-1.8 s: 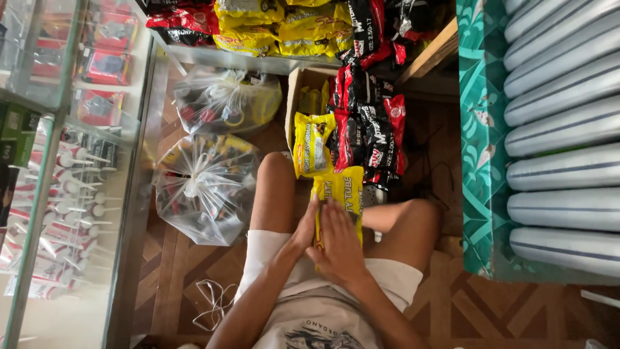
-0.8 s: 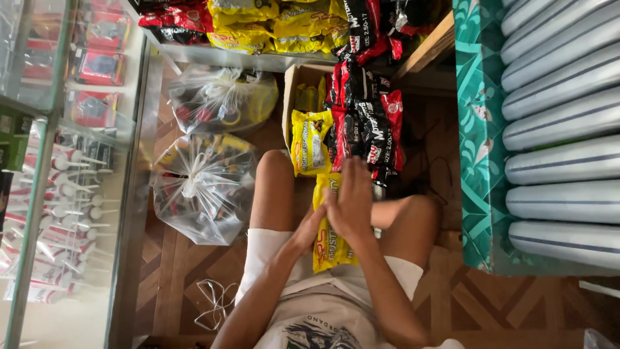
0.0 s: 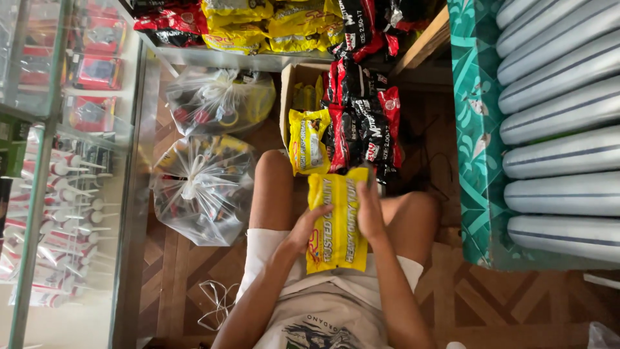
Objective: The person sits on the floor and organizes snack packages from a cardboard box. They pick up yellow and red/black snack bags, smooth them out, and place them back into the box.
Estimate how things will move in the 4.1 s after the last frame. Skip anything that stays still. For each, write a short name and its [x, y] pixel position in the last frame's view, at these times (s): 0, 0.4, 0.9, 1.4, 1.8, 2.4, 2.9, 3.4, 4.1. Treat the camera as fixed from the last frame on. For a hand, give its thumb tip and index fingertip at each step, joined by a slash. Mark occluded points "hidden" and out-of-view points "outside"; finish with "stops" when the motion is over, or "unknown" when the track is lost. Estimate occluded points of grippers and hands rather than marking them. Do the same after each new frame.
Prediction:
yellow inner tube packet: [336, 221] [331, 216] [348, 195] [335, 221] [318, 201] [314, 200] [324, 202] [323, 230] [313, 204]
small dark wiping cloth: [369, 176] [361, 227] [364, 231] [358, 172] [315, 234] [338, 224] [312, 229] [331, 193] [307, 231]
left hand: [329, 207]/[341, 204] [320, 201]/[337, 202] [364, 223]/[325, 177] [334, 214]/[349, 222] [294, 185]/[325, 177] [297, 198]/[325, 189] [306, 203]/[335, 201] [326, 216]/[342, 222] [290, 194]/[312, 183]
right hand: [364, 184]/[361, 172] [352, 227]/[352, 214] [342, 226]/[356, 211] [351, 194]/[361, 166] [308, 261]/[321, 222] [339, 222]/[353, 193] [305, 242]/[317, 207] [328, 193]/[343, 170] [310, 254]/[306, 225]

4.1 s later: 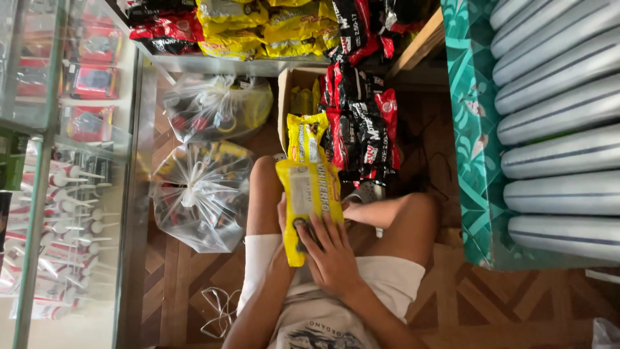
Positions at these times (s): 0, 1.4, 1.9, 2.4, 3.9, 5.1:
yellow inner tube packet: [310, 206] [335, 219] [352, 219] [325, 221] [305, 184] [318, 67]
small dark wiping cloth: [304, 233] hidden hidden [370, 211] [341, 186] hidden
left hand: [287, 196]/[309, 185] [331, 226]/[332, 211] [332, 216]/[318, 181] [314, 208]/[320, 202] [296, 166]/[297, 163] [299, 87]/[288, 82]
right hand: [308, 255]/[303, 227] [347, 239]/[329, 236] [351, 237]/[350, 218] [370, 207]/[356, 208] [329, 183]/[337, 176] [306, 79]/[332, 73]

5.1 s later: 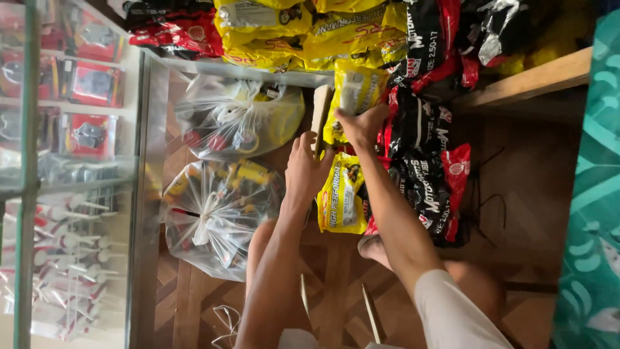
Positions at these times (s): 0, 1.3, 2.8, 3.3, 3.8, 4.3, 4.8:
yellow inner tube packet: [356, 99] [342, 108] [336, 120] stops
yellow inner tube packet: [342, 194] [342, 194] [340, 182] [340, 179] [402, 223] [362, 307] [369, 333]
left hand: [331, 146]/[315, 134] [335, 158]/[325, 139] [328, 174]/[315, 156] [315, 165]/[302, 156] [387, 304]/[380, 220] [312, 312]/[323, 287] outside/[349, 341]
right hand: [338, 107]/[373, 100] [329, 129]/[354, 115] [317, 198]/[353, 183] [324, 194]/[348, 185] [408, 219]/[390, 211] outside/[428, 347] [416, 335]/[399, 320]

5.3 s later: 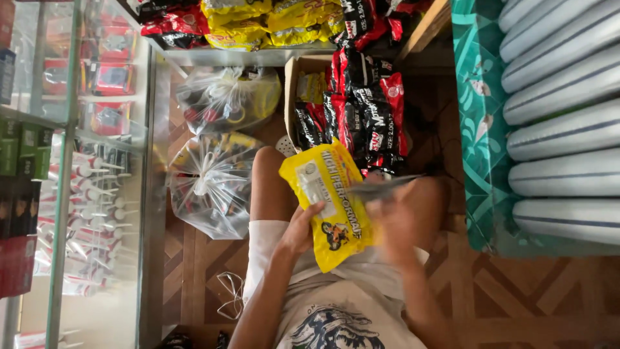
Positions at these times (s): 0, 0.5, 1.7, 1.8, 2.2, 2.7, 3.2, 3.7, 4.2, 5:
yellow inner tube packet: [327, 204] [344, 234] [343, 215] [334, 206] [321, 199] [345, 221] [324, 190] [321, 200] [351, 213] [345, 221]
small dark wiping cloth: [380, 188] [341, 163] [328, 175] [315, 207] [346, 220] [352, 164] [352, 226] [379, 211] [368, 197] [342, 167]
left hand: [321, 205]/[330, 194] [337, 222]/[338, 198] [311, 207]/[334, 203] [292, 198]/[327, 195] [310, 197]/[318, 188] [334, 224]/[337, 205] [311, 195]/[321, 184] [306, 202]/[316, 191] [351, 218]/[339, 179] [332, 195]/[342, 176]
right hand: [376, 211]/[380, 189] [324, 197]/[344, 158] [308, 228]/[322, 183] [299, 269]/[311, 220] [326, 269]/[348, 228] [320, 212]/[339, 171] [325, 279]/[342, 239] [367, 242]/[368, 228] [372, 222]/[360, 209] [329, 210]/[344, 165]

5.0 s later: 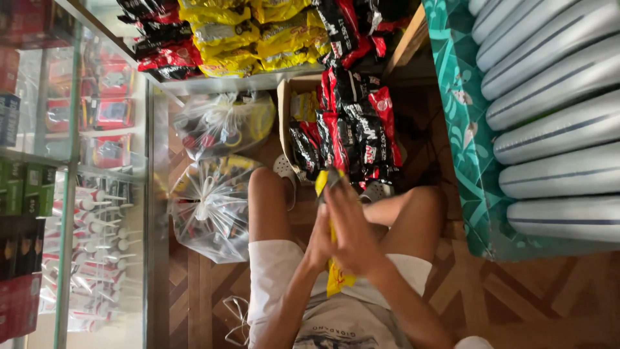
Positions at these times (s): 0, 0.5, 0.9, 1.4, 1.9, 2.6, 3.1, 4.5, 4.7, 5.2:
yellow inner tube packet: [337, 236] [330, 229] [327, 226] [317, 216] [331, 242] [321, 230] [333, 198] [291, 142] [294, 122] [303, 102]
small dark wiping cloth: [330, 182] [360, 205] [319, 196] [345, 222] [333, 184] [333, 193] hidden hidden hidden hidden
left hand: [324, 210]/[334, 190] [324, 218]/[333, 208] [311, 209]/[326, 202] [292, 202]/[319, 190] [319, 233]/[335, 231] [317, 219]/[335, 218] [328, 210]/[299, 170] [291, 141]/[291, 131] [283, 125]/[291, 130] [289, 125]/[266, 112]
right hand: [321, 226]/[332, 181] [334, 252]/[353, 217] [305, 257]/[319, 210] [331, 271]/[352, 227] [317, 232]/[330, 189] [309, 238]/[331, 198] [350, 213]/[349, 189] [305, 155]/[299, 156] [304, 125]/[301, 131] [311, 102]/[311, 113]

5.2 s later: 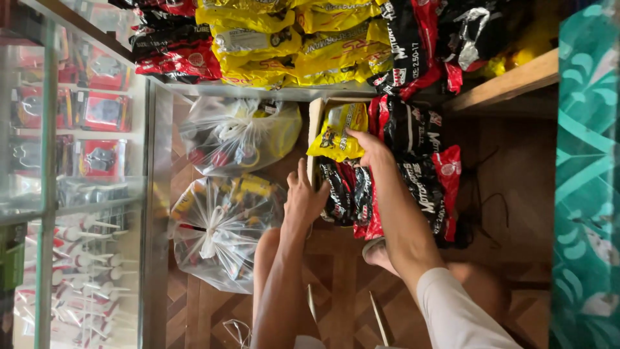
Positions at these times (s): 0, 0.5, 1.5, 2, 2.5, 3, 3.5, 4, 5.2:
red and black inner tube packet: [433, 194] [433, 194] [433, 194] [433, 194] [433, 194] [433, 194] [434, 187] [442, 192] [355, 286]
left hand: [326, 181]/[297, 156] [332, 197]/[318, 163] [350, 208]/[341, 182] [348, 208]/[338, 185] [323, 205]/[321, 199] [338, 208]/[328, 205] outside outside [348, 309]/[352, 284]
right hand: [347, 127]/[344, 138] [347, 136]/[347, 142] [338, 167]/[341, 156] [333, 176]/[334, 165] [346, 195]/[348, 183] [366, 206]/[369, 192] [411, 205]/[457, 188] [423, 210]/[453, 202] outside

